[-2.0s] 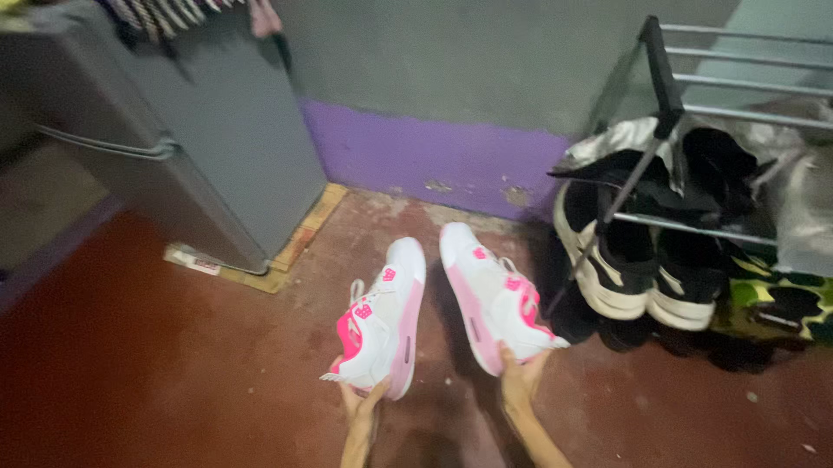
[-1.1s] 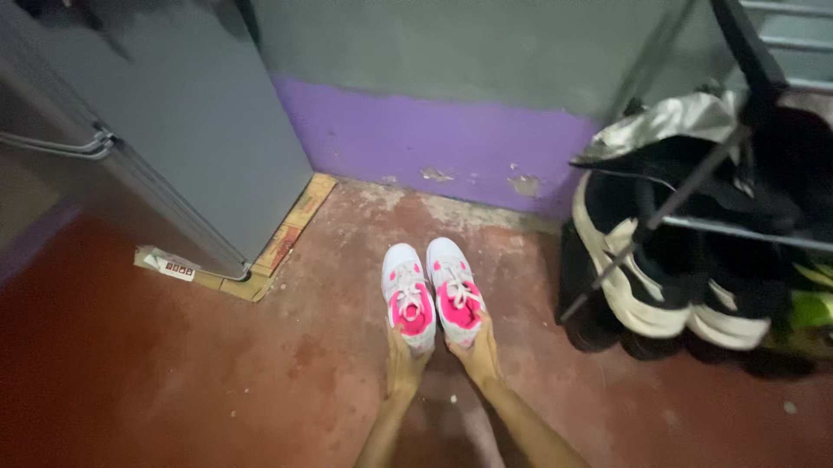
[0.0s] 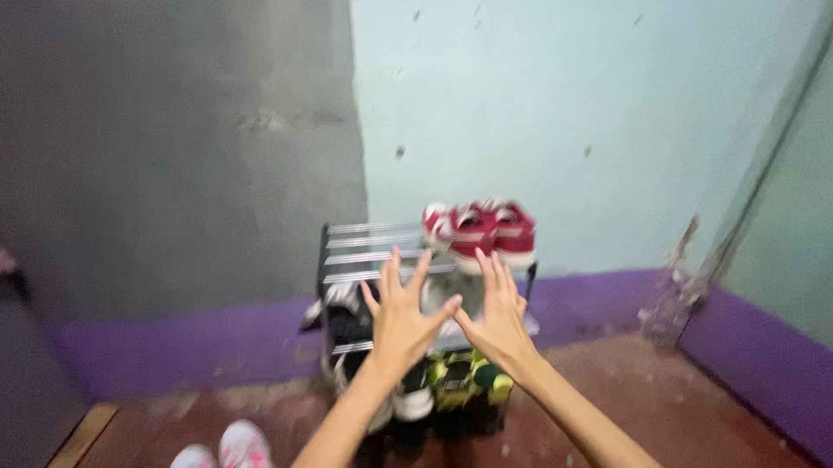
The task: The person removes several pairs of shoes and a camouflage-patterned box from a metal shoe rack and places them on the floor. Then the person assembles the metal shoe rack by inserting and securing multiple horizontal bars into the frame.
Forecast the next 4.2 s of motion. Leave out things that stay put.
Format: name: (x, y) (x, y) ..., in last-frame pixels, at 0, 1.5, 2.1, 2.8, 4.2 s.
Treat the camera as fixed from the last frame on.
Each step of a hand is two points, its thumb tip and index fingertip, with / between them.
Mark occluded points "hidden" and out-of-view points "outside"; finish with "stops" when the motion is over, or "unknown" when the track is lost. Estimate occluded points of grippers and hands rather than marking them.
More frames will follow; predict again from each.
red and white sneaker: (457, 235) (468, 268) outside outside hidden
red and white sneaker: (508, 231) (527, 266) (210, 408) outside hidden
bag of white slippers: (456, 302) (456, 302) (456, 302) hidden (470, 331)
left hand: (461, 304)/(427, 252) (508, 343)/(487, 313) outside outside (441, 351)/(420, 347)
right hand: (451, 307)/(481, 251) (540, 314)/(570, 296) outside/(244, 449) outside (516, 350)/(561, 355)

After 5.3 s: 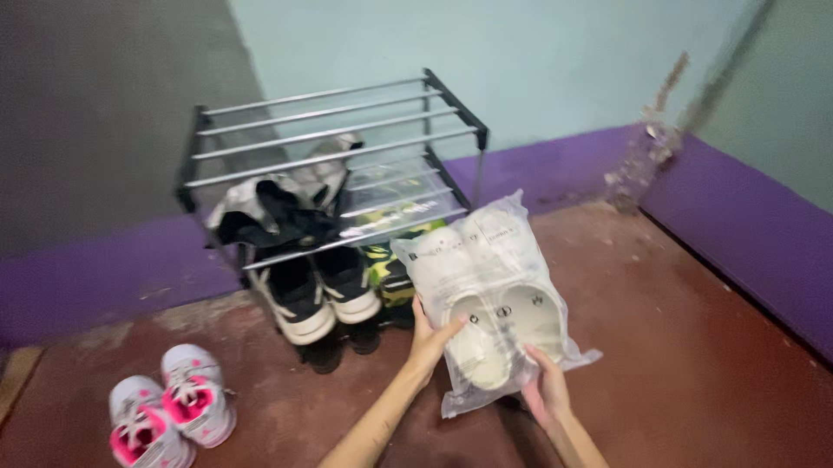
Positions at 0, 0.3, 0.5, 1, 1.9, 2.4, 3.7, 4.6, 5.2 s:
bag of white slippers: (488, 302) (551, 342) (604, 354) (684, 362) (694, 378) stops
silver and black folded cover: (277, 208) (277, 208) (277, 208) (277, 208) (277, 208) (277, 208) (377, 216) (641, 366) outside
left hand: (463, 318)/(424, 287) (523, 361)/(494, 326) (572, 392)/(559, 362) (630, 391)/(626, 365) (505, 357)/(498, 310) (313, 276)/(283, 231) (371, 229)/(360, 224) (620, 410)/(614, 353) outside/(795, 460)
right hand: (530, 347)/(522, 337) (577, 398)/(567, 384) (614, 408)/(606, 400) (682, 410)/(671, 406) (533, 330)/(554, 310) (343, 246)/(355, 223) (375, 279)/(390, 254) (608, 369)/(638, 359) outside

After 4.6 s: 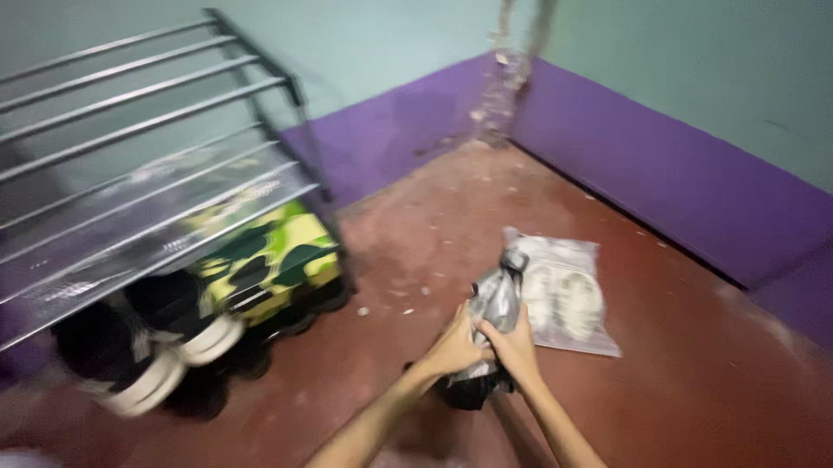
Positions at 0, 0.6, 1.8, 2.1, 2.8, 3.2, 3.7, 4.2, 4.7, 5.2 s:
silver and black folded cover: (488, 325) (673, 360) outside stops
green camouflage shoe box: (267, 260) (267, 260) (267, 260) (267, 260) (319, 283) (374, 334) (452, 388) (480, 256) (477, 242) (473, 251)
left hand: (499, 355)/(487, 300) (638, 391)/(640, 340) (316, 336)/(271, 288) (298, 341)/(253, 294) (268, 336)/(252, 321) (259, 343)/(280, 323) (356, 370)/(350, 362) (471, 273)/(434, 255) (476, 279)/(436, 259) (429, 317)/(385, 273)
right hand: (484, 318)/(509, 297) (644, 371)/(690, 376) (380, 285)/(416, 251) (304, 274)/(313, 284) (361, 300)/(355, 302) (449, 357)/(435, 355) (536, 401)/(519, 400) (523, 295)/(509, 289) (495, 292)/(490, 297) (436, 293)/(463, 259)

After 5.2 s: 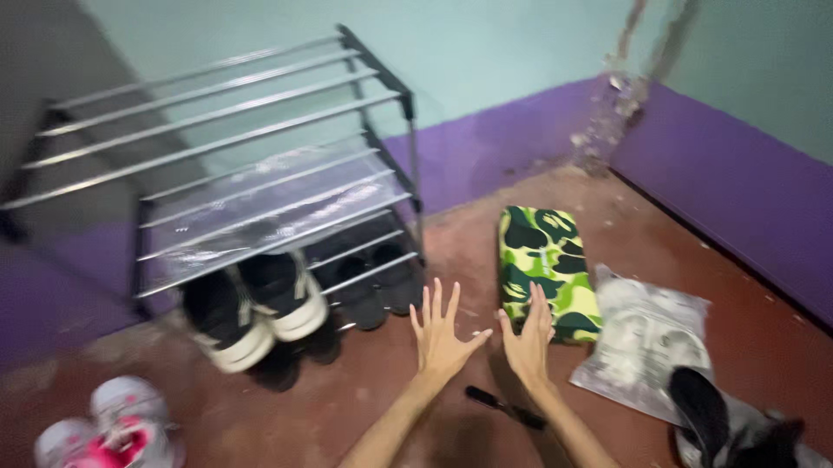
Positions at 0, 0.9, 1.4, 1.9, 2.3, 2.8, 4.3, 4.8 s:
black sneaker with white sole: (224, 319) (227, 312) (226, 317) (229, 355) outside outside outside outside
black sneaker with white sole: (285, 294) (281, 283) (289, 290) (316, 321) (286, 398) outside outside outside
left hand: (490, 335)/(454, 283) (253, 351)/(200, 315) (251, 340)/(205, 331) (251, 431)/(219, 427) outside outside outside outside
right hand: (501, 312)/(535, 284) (247, 328)/(284, 261) (263, 325)/(292, 283) (316, 379)/(350, 333) outside/(344, 448) outside outside outside

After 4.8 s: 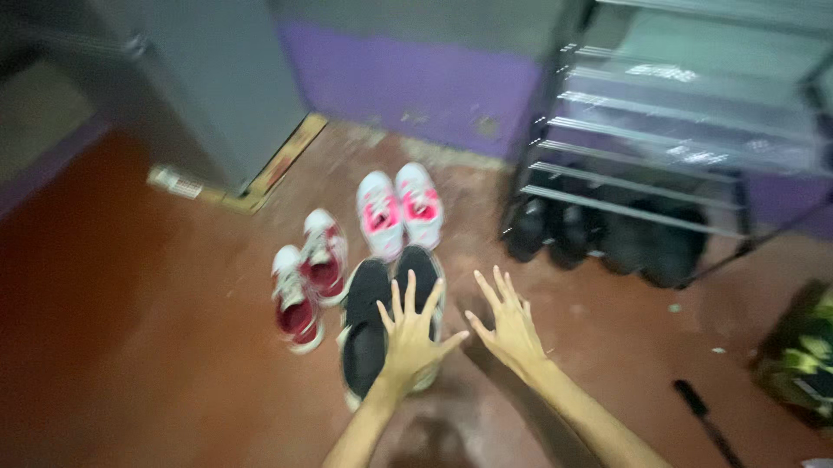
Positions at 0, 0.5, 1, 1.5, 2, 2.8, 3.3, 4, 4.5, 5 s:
clear plastic bag: (690, 110) (690, 110) (663, 123) (700, 105) (782, 200) (791, 456) outside stops
pair of black dress shoes: (551, 218) (551, 218) (551, 218) (551, 218) (551, 218) (551, 218) (551, 218) (551, 218) (549, 203) (550, 236)
left hand: (468, 337)/(441, 279) (612, 213)/(595, 158) (578, 131)/(566, 106) (627, 77)/(616, 65) (758, 182)/(737, 96) outside outside (589, 282)/(575, 238) (540, 251)/(539, 247) (535, 268)/(532, 255)
right hand: (468, 317)/(479, 272) (651, 214)/(694, 170) (740, 152)/(807, 126) (771, 133)/(783, 115) outside outside outside (662, 303)/(700, 272) (545, 232)/(560, 229) (556, 266)/(559, 255)

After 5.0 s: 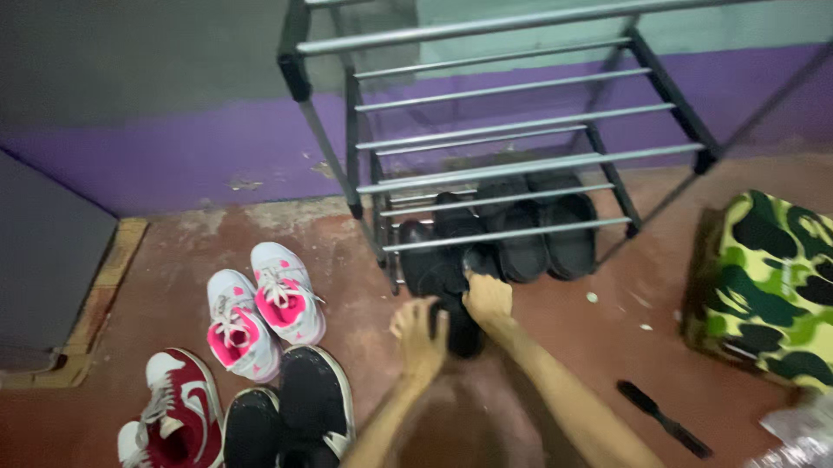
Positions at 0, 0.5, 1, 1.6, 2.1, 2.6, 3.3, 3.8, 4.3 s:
pair of black dress shoes: (445, 273) (579, 409) outside outside outside stops
pair of black clogs: (538, 225) (538, 225) (538, 225) (538, 225) (538, 225) (538, 217) (567, 308) (831, 440) outside
left hand: (444, 315)/(435, 300) (518, 339)/(520, 326) (662, 418)/(696, 394) (688, 419)/(713, 386) (595, 323)/(584, 280) (525, 290)/(502, 253) (525, 340)/(503, 301) (744, 408)/(744, 342) outside
right hand: (469, 291)/(469, 277) (605, 435)/(598, 404) outside outside (653, 356)/(676, 328) (535, 222)/(565, 210) (562, 310)/(575, 296) (814, 441)/outside outside

